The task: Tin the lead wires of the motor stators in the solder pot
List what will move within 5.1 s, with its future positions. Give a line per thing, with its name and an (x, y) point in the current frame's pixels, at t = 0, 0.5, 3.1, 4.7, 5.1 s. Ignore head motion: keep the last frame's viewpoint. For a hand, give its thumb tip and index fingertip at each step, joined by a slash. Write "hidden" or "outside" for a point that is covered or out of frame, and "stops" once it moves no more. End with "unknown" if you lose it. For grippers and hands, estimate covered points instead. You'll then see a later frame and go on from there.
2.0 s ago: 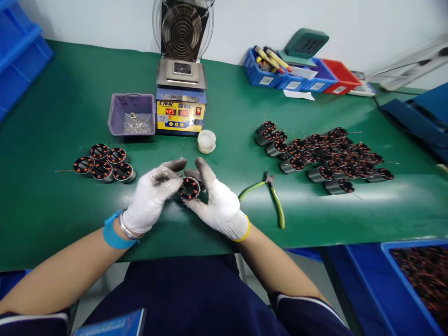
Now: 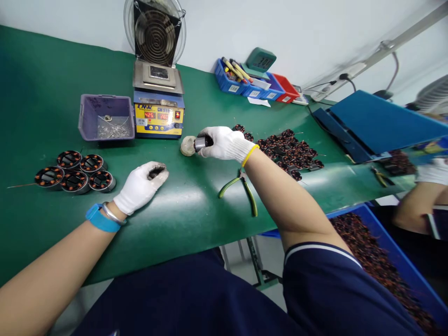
copper-wound motor stator: (202, 143) (201, 144) (111, 170) stops
right hand: (201, 151)/(200, 137) (200, 153)/(199, 138) (140, 158)/(138, 125) (180, 179)/(179, 182) (184, 190)/(183, 193)

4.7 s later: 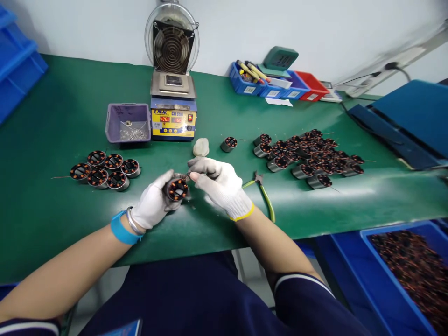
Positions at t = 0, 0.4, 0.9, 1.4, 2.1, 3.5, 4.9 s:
copper-wound motor stator: (177, 189) (180, 190) (181, 190) (200, 178) (219, 150) (227, 138) hidden
left hand: (175, 169)/(182, 182) (178, 165)/(188, 190) (180, 173)/(188, 186) (175, 183)/(170, 191) (182, 176)/(179, 179) (185, 177)/(183, 176) (188, 183)/(185, 167)
right hand: (189, 176)/(189, 180) (192, 186)/(192, 189) (189, 201)/(185, 168) (202, 185)/(198, 165) (216, 160)/(220, 144) (224, 142)/(222, 133) unknown

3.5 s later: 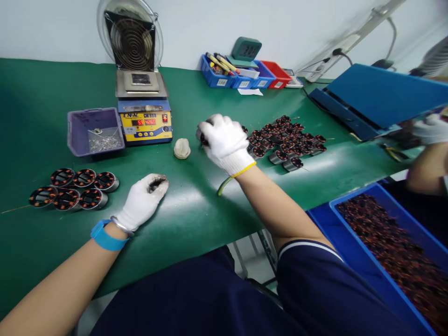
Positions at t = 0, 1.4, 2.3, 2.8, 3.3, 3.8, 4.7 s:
copper-wound motor stator: (205, 136) hidden (120, 186) stops
copper-wound motor stator: hidden hidden (211, 139) (164, 204) (158, 204) (148, 222) (152, 206)
left hand: (168, 182)/(167, 181) (173, 187)/(168, 171) (168, 189)/(144, 166) (152, 178)/(171, 194) (152, 176)/(167, 198) (136, 179)/(133, 201) (150, 182)/(176, 189)

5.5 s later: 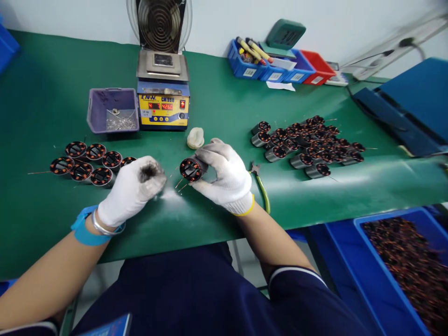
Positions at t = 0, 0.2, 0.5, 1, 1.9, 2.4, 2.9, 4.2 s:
copper-wound motor stator: (192, 169) (191, 172) (213, 153) (208, 136) (215, 130) (195, 80) (170, 17) (143, 147)
left hand: (173, 183)/(164, 184) (180, 180)/(172, 189) (164, 170)/(162, 175) (186, 188)/(185, 180) (187, 190)/(186, 182) (187, 188)/(187, 182) (177, 174)/(178, 164) (184, 191)/(180, 174)
right hand: (189, 178)/(190, 157) (188, 182)/(188, 162) (209, 162)/(214, 142) (206, 146)/(210, 132) (212, 142)/(215, 124) unknown

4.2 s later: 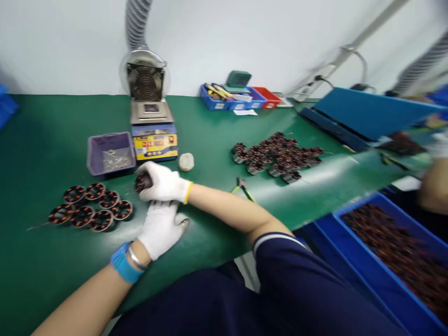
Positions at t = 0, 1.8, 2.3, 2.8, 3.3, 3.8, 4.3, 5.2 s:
copper-wound motor stator: (143, 182) (122, 215) stops
copper-wound motor stator: hidden (169, 228) (164, 231) (166, 204) (186, 213) (193, 211) (194, 211) (209, 172)
left hand: (185, 217)/(178, 201) (150, 193)/(155, 206) (150, 186)/(160, 205) (168, 206)/(161, 181) (174, 204)/(174, 202) (158, 196)/(157, 203) (178, 218)/(169, 226) (189, 216)/(186, 215)
right hand: (142, 194)/(138, 174) (180, 215)/(177, 219) (177, 218)/(172, 228) (195, 208)/(193, 199) (183, 221)/(179, 195) (191, 218)/(185, 195) (193, 218)/(187, 193) (206, 181)/(207, 164)

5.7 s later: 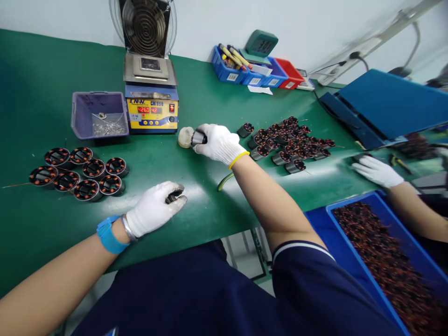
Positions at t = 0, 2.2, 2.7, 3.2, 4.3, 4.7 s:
copper-wound motor stator: (199, 138) (151, 14) (143, 150) (100, 198) stops
copper-wound motor stator: (246, 131) (246, 131) (246, 131) (246, 131) (160, 185) (167, 190)
left hand: (184, 197)/(183, 194) (171, 178)/(160, 160) (179, 188)/(171, 168) (168, 177)/(159, 160) (152, 165)/(169, 180) (163, 174)/(174, 189)
right hand: (197, 148)/(197, 136) (142, 31)/(154, 35) (140, 163)/(132, 145) (141, 167)/(132, 127) (172, 197)/(170, 162) (180, 182)/(182, 188)

